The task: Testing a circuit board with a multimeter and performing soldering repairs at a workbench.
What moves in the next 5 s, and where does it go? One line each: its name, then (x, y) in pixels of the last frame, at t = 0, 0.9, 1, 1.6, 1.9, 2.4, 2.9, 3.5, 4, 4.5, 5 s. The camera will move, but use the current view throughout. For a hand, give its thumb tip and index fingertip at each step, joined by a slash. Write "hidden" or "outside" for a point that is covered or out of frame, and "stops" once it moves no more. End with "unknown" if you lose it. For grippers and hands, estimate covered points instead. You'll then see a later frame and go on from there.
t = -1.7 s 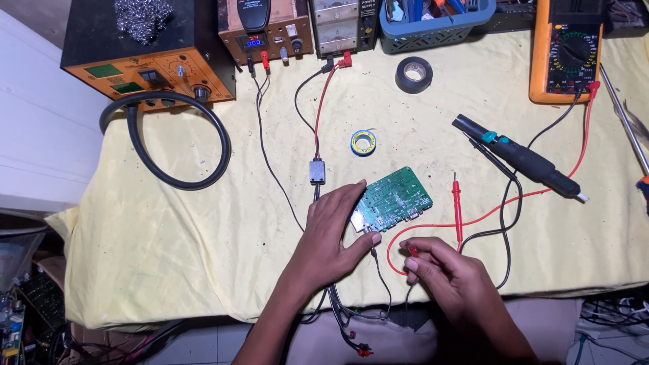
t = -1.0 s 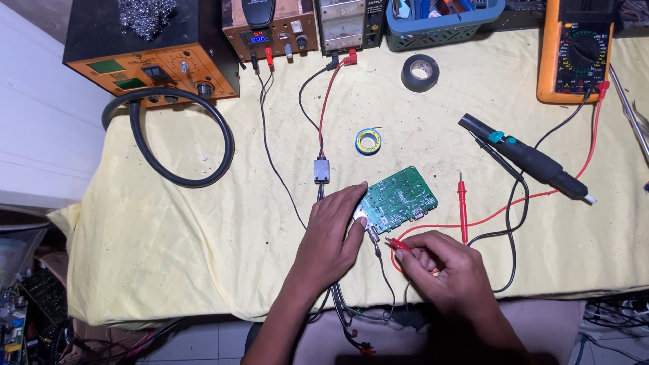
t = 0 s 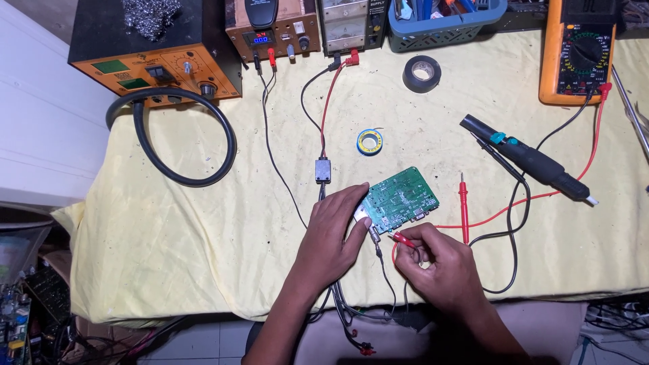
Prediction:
right hand: (403, 248)/(400, 240) (398, 240)/(395, 236) (397, 240)/(394, 236) (398, 246)/(398, 224) (447, 235)/(441, 222) (596, 147)/(585, 138) (584, 46)/(599, 50) (587, 37)/(587, 52) (597, 34)/(572, 65) (579, 61)/(598, 33) (577, 57)/(594, 40)

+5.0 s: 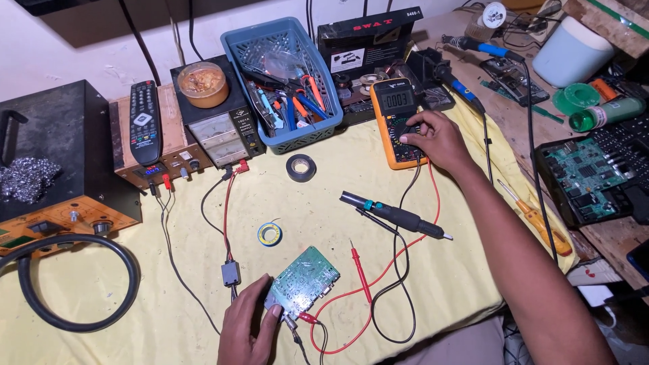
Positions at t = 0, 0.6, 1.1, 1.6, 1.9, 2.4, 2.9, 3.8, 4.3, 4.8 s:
red multimeter probe: (360, 270) (360, 270) (360, 270) (360, 270) (360, 270) (371, 259) (365, 299) (388, 318) (362, 298) (326, 268)
black multimeter probe: (378, 221) (378, 221) (378, 221) (375, 219) (369, 235) (375, 257) (360, 302) (261, 348) (261, 344) (257, 340)
black and teal desoldering pump: (396, 215) (396, 215) (381, 195) (372, 194) stops
left hand: (277, 308)/(268, 278) (275, 307)/(269, 278) (267, 308)/(269, 280) (261, 306)/(269, 280) (261, 306)/(267, 279) (260, 309)/(266, 283) (269, 318)/(265, 296) (269, 353)/(268, 339) (269, 346)/(271, 332) (262, 340)/(269, 327)
right hand: (402, 140)/(408, 128) (405, 152)/(405, 143) (385, 206)/(379, 188) (380, 229)/(377, 219) (382, 245)/(376, 236) (370, 268)/(373, 272) (371, 312)/(352, 288) (400, 326)/(375, 311) (361, 304)/(347, 282) (317, 265)/(313, 270)

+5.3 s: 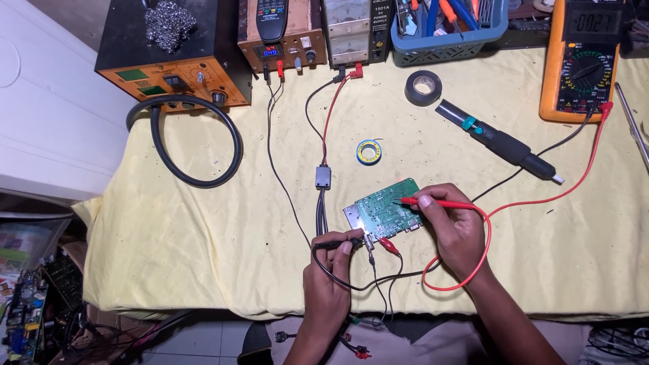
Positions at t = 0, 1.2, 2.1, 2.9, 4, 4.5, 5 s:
left hand: (346, 245)/(352, 237) (344, 241)/(349, 233) (348, 242)/(353, 236) (348, 242)/(356, 232) (349, 242)/(353, 237) (346, 241)/(353, 235) (339, 234)/(343, 227)
right hand: (424, 197)/(414, 202) (421, 198)/(411, 203) (435, 194)/(422, 202) stops

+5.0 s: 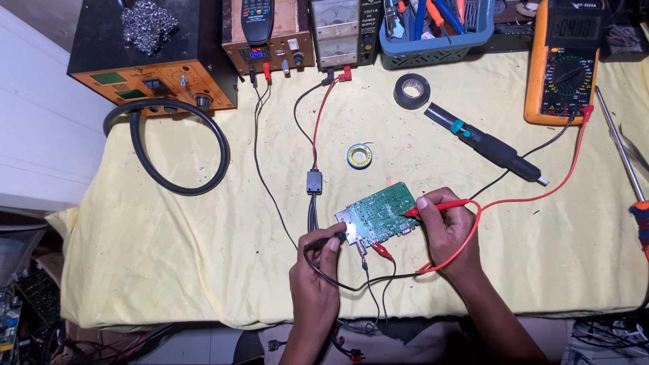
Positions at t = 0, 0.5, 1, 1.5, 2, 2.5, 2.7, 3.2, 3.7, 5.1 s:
red multimeter probe: (433, 208) (433, 207) (433, 206) (436, 206) (415, 217) (399, 213) stops
right hand: (422, 200)/(416, 210) (422, 199)/(415, 212) (421, 198)/(416, 210) (424, 198)/(416, 211) (408, 215)/(398, 209) (387, 212)/(377, 211) stops

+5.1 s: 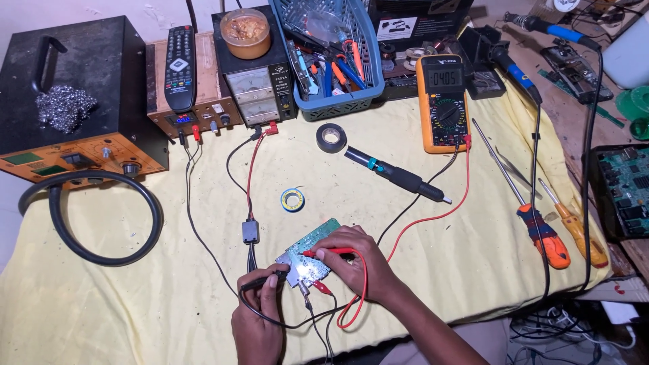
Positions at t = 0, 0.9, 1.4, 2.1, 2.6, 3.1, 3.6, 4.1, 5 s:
red multimeter probe: (329, 251) (327, 253) (327, 252) (329, 252) (328, 252) (328, 252) (329, 254) (355, 230) (348, 232)
right hand: (317, 251)/(312, 255) (315, 252)/(308, 256) (316, 252)/(309, 256) (316, 251)/(310, 255) (317, 251)/(310, 256) (317, 252)/(310, 255) (319, 251)/(311, 256) (351, 226)/(339, 229) (340, 228)/(331, 235)

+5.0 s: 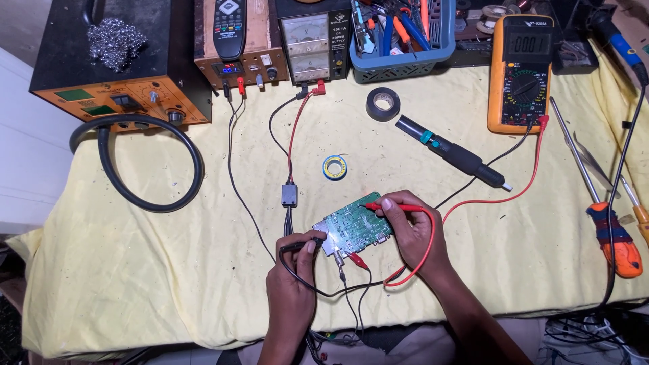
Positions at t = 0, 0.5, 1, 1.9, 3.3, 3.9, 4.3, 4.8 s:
red multimeter probe: (393, 207) (392, 203) (390, 196) (391, 196) (391, 196) (427, 233) (421, 234) (425, 215)
right hand: (385, 201)/(373, 207) (384, 195)/(375, 206) (382, 190)/(375, 202) (381, 190)/(376, 200) (389, 187)/(378, 198) (416, 229)/(410, 225) (410, 230)/(399, 227) (421, 209)/(408, 208)

